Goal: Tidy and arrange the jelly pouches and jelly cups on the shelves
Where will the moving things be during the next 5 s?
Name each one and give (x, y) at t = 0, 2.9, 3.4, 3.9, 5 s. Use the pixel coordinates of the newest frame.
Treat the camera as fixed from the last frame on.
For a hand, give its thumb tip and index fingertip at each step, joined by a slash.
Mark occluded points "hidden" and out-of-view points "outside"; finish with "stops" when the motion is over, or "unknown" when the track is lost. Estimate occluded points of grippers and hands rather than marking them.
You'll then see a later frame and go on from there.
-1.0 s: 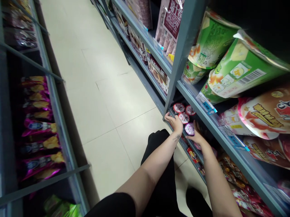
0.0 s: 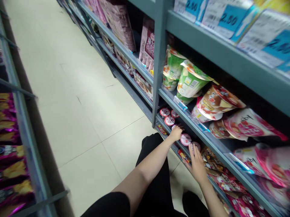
left hand: (180, 135)/(186, 132) outside unknown
right hand: (185, 160)/(190, 146) outside unknown

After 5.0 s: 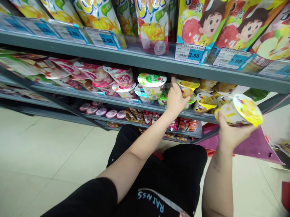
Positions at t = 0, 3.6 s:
yellow-lidded jelly cup: (187, 87) (178, 91)
left hand: (194, 92)/(173, 72) (154, 149)/(157, 137)

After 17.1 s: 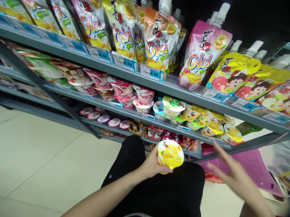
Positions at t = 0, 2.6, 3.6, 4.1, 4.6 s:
yellow-lidded jelly cup: (170, 155) (210, 118) (213, 113) hidden hidden
left hand: (170, 173)/(169, 146) (141, 155)/(141, 155) stops
right hand: (210, 162)/(215, 140) (204, 118)/(215, 113) (231, 130)/(261, 135) unknown

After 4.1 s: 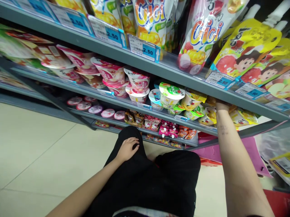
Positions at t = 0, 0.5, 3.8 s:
left hand: (139, 145)/(139, 144) (138, 145)/(139, 144) (134, 154)/(131, 145)

